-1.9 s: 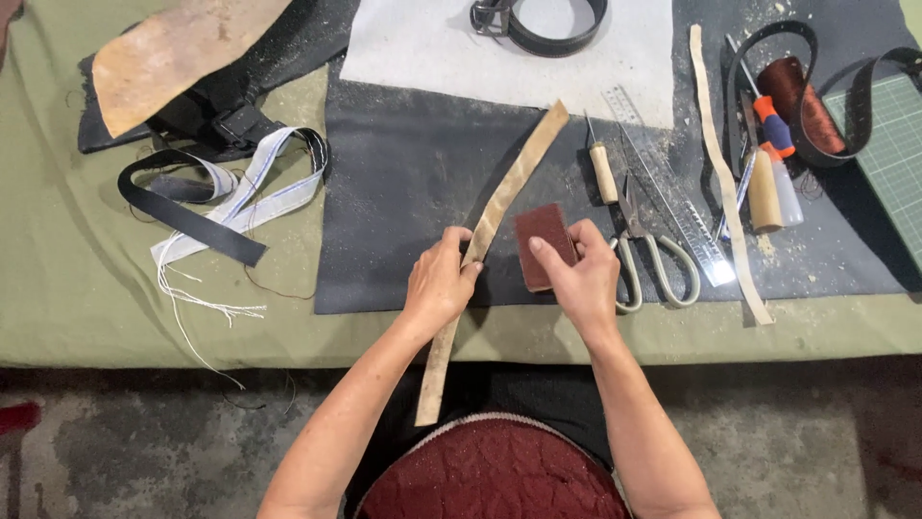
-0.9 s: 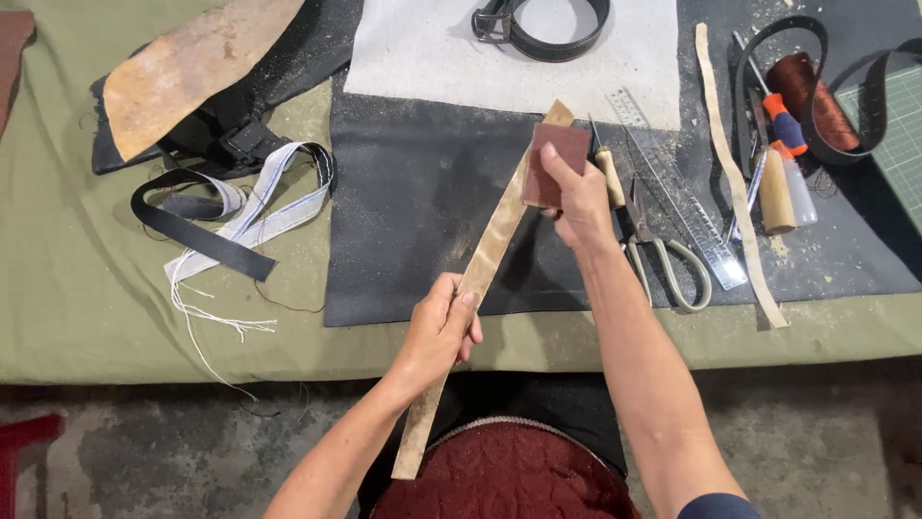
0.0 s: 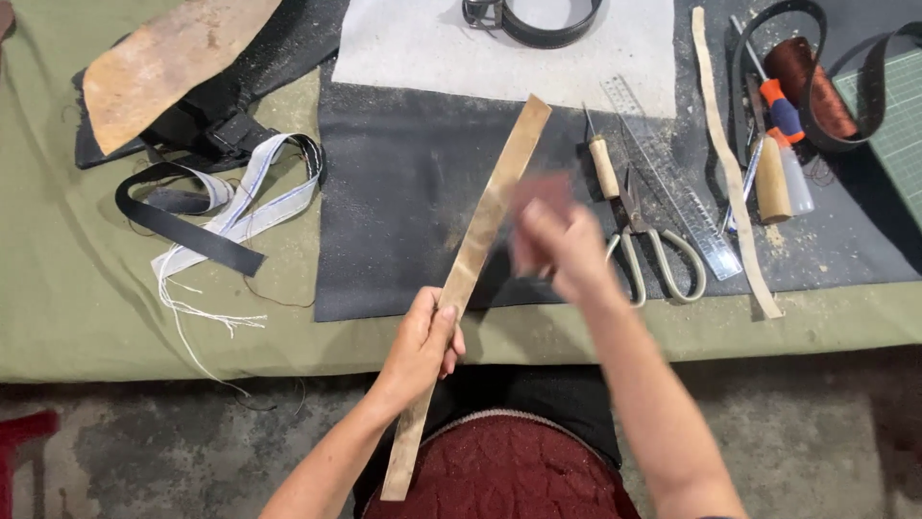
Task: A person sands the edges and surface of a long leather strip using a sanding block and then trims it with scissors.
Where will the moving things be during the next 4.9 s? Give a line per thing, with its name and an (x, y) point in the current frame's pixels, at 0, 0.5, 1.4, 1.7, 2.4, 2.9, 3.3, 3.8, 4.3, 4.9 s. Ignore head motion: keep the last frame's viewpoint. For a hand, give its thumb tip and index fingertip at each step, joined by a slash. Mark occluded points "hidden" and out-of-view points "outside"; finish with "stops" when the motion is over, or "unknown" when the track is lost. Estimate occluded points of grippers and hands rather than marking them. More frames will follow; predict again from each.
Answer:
tan leather strip: (458, 288) (459, 309) (463, 283) (484, 302) (485, 313) (475, 305) (457, 320) (461, 242) (472, 243) (471, 243)
reddish-brown sanding block: (540, 219) (582, 168) (544, 260) (522, 246) (533, 244) (504, 292) (620, 181) (535, 228) (545, 231) (544, 233)
left hand: (450, 309)/(463, 311) (453, 327)/(462, 334) (448, 320)/(462, 326) (476, 330)/(482, 334) (476, 342)/(482, 351) (469, 324)/(481, 328) (443, 344)/(457, 347) (478, 267)/(454, 236) (452, 271)/(444, 236) (235, 226)/(235, 217)
right hand: (519, 201)/(529, 211) (563, 160)/(566, 154) (525, 243)/(537, 244) (502, 239)/(511, 239) (519, 236)/(520, 228) (485, 285)/(498, 278) (586, 168)/(600, 169) (527, 229)/(557, 186) (540, 228)/(554, 200) (537, 231)/(546, 214)

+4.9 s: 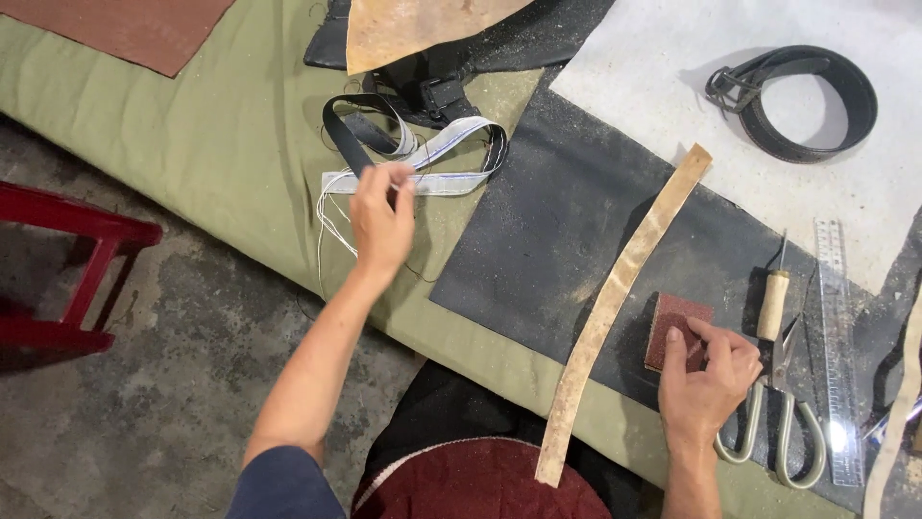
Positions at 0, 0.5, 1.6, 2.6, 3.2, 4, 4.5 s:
tan leather strip: (606, 306) (606, 306) (606, 306) (606, 306) (587, 320) (591, 371) (603, 342)
black strap with white lining: (339, 133) (356, 135) outside (614, 351) (601, 309) (588, 302) (603, 312)
left hand: (410, 183)/(413, 175) (374, 113)/(378, 92) outside (603, 265)/(590, 254) (555, 225)/(570, 217) (546, 208)/(547, 198) (563, 196)/(572, 176)
right hand: (674, 331)/(693, 322) (678, 332)/(694, 324) outside outside (559, 425)/(586, 368) outside/(634, 488) (646, 411)/(661, 371)

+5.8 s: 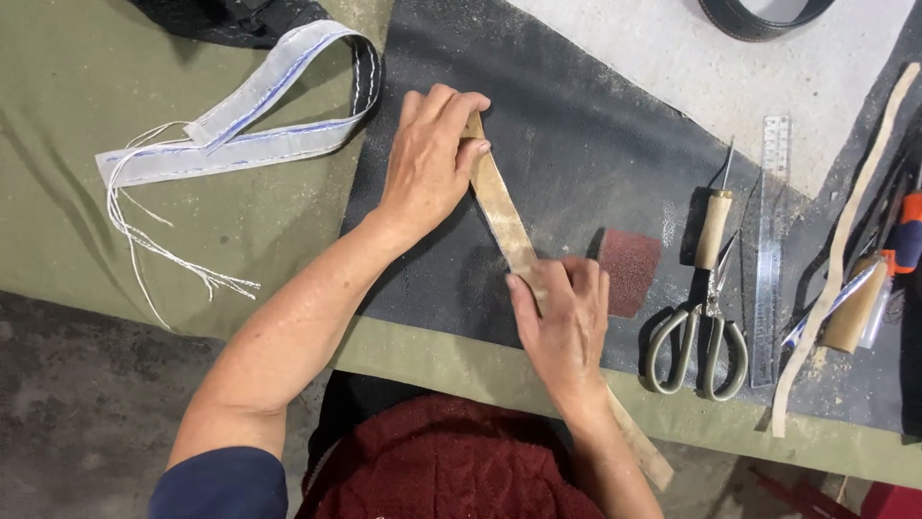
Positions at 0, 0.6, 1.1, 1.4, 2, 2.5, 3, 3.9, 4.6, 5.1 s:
tan leather strip: (530, 277) (524, 260) (543, 292) (570, 301) (621, 319) (702, 369) (694, 403) (683, 456) (615, 442) (597, 408)
black strap with white lining: hidden hidden hidden (580, 359) (608, 390) outside outside outside outside outside
left hand: (482, 144)/(484, 107) (479, 146)/(481, 104) (473, 141)/(490, 91) (474, 146)/(508, 109) (706, 375)/(763, 263) unknown
right hand: (514, 279)/(532, 271) (508, 257)/(522, 260) (484, 244)/(511, 241) (500, 256)/(510, 241) (638, 396)/(606, 374) (616, 487)/(613, 447) outside outside outside outside

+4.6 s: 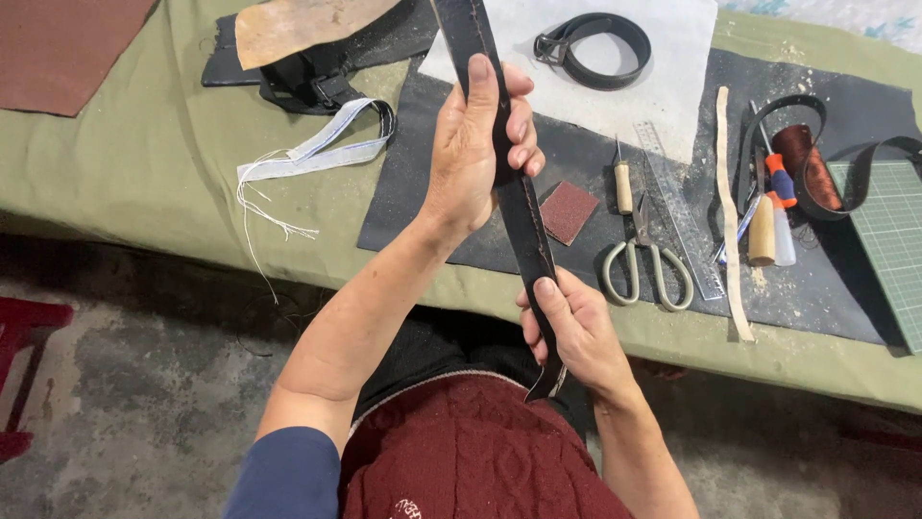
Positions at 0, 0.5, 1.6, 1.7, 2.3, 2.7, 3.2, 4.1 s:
tan leather strip: (530, 195) (524, 194) (526, 220) (523, 218) (518, 218) (473, 129) (464, 126) (520, 160)
black strap with white lining: (514, 195) (509, 194) (508, 212) (506, 212) (501, 212) (512, 208) (506, 218) (522, 215)
left hand: (477, 64)/(525, 91) (466, 64)/(515, 89) (491, 116)/(526, 136) (486, 111)/(520, 131) (477, 113)/(511, 137) (502, 134)/(535, 156) (487, 124)/(524, 150) (518, 157)/(551, 183)
right hand: (542, 281)/(524, 303) (511, 301)/(527, 308) (504, 321)/(515, 324) (506, 318)/(515, 327) (505, 314)/(504, 316) (503, 277)/(511, 289) (514, 284)/(502, 300) (523, 288)/(507, 307)

